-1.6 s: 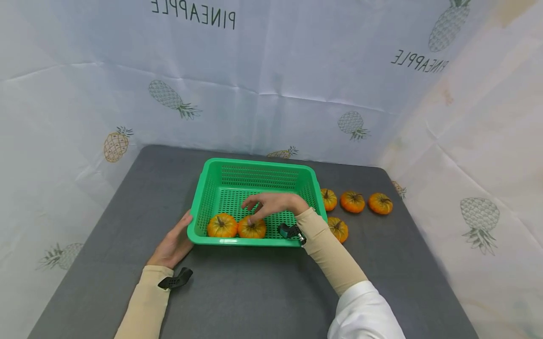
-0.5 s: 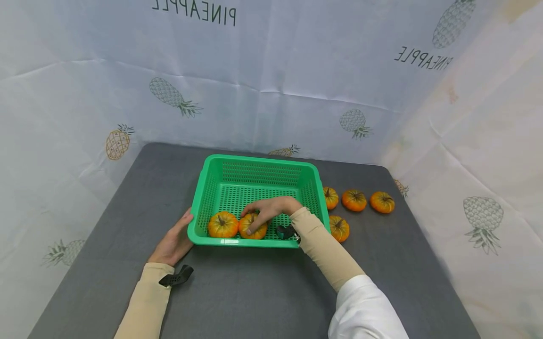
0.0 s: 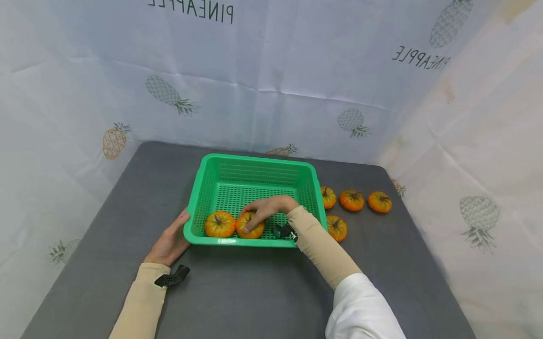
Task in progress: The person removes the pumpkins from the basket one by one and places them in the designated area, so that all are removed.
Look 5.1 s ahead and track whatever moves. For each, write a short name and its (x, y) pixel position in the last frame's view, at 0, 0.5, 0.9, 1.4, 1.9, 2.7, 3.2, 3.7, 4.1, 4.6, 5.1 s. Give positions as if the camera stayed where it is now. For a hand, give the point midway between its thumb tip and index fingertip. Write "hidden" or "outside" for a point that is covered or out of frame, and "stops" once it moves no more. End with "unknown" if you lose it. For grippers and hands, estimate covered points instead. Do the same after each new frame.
small orange pumpkin: (250, 226) (250, 223) (251, 211) (257, 201) (258, 202) (259, 202) (260, 203) (259, 203) (257, 203) (260, 204) (266, 201)
right hand: (239, 229) (239, 224) (240, 210) (243, 196) (245, 197) (246, 199) (246, 199) (246, 202) (247, 205) (251, 206) (257, 203)

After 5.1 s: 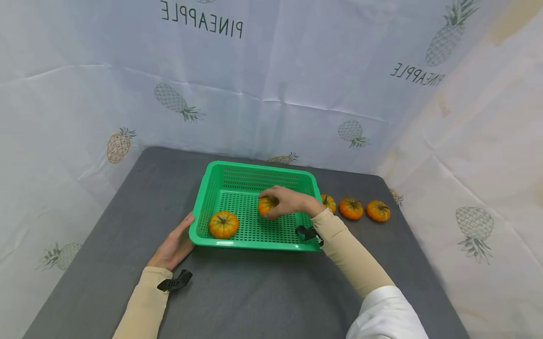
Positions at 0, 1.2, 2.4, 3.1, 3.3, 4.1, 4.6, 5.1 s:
small orange pumpkin: (270, 206) (297, 199) (333, 195) (345, 195) (347, 195) (357, 199) (361, 201) (365, 205)
right hand: (261, 208) (289, 200) (325, 194) (337, 194) (340, 194) (351, 197) (356, 200) (358, 203)

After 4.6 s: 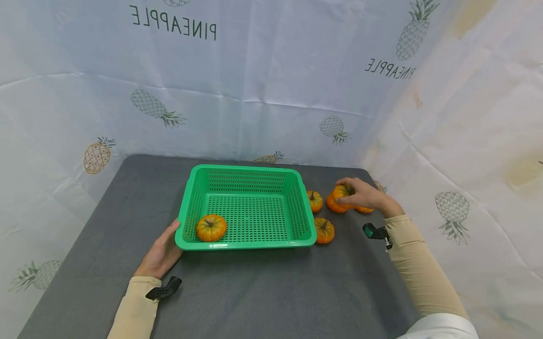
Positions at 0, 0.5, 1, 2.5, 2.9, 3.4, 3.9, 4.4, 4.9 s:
small orange pumpkin: (344, 195) (348, 198) (351, 203) (351, 217) (350, 221) (349, 224) stops
right hand: (338, 194) (341, 196) (345, 200) (344, 215) (343, 218) (342, 221) (341, 223) (341, 224) (343, 218)

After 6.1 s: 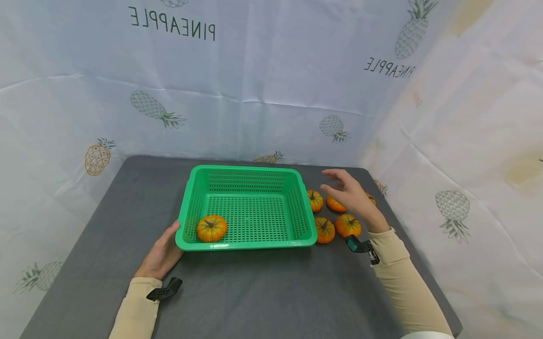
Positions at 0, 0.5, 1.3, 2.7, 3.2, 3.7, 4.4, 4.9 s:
right hand: (323, 181) (314, 173) (281, 173) (233, 177) (222, 183) (213, 189) (204, 205) (202, 219)

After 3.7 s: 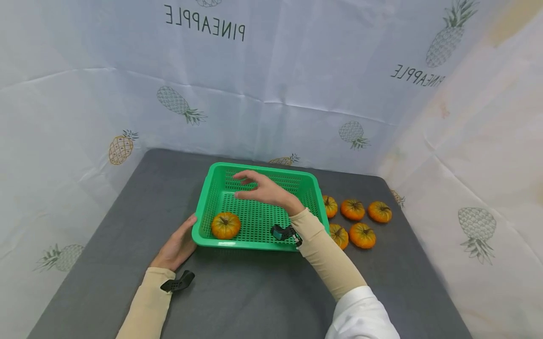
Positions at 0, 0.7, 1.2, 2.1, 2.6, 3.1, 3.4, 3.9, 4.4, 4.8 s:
small orange pumpkin: (226, 226) (226, 226) (226, 226) (229, 229) (232, 230) (239, 227) (241, 224) (242, 211) (248, 203) (257, 196)
right hand: (232, 188) (223, 203) (219, 217) (223, 229) (228, 232) (234, 227) (237, 224) (240, 211) (248, 200) (257, 192)

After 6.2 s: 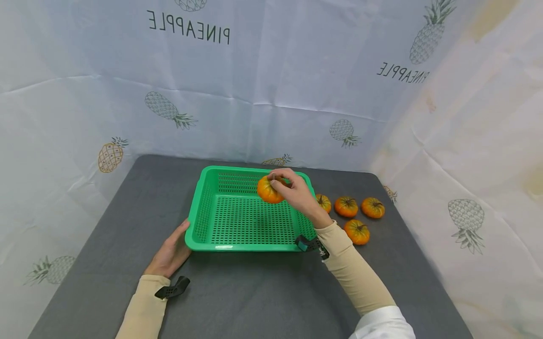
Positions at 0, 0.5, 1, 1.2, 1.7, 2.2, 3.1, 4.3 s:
small orange pumpkin: (271, 188) (286, 187) (301, 188) (307, 188) (318, 186) (332, 188) (350, 190) (377, 196)
right hand: (269, 181) (285, 179) (302, 179) (308, 179) (320, 179) (335, 181) (355, 183) (385, 190)

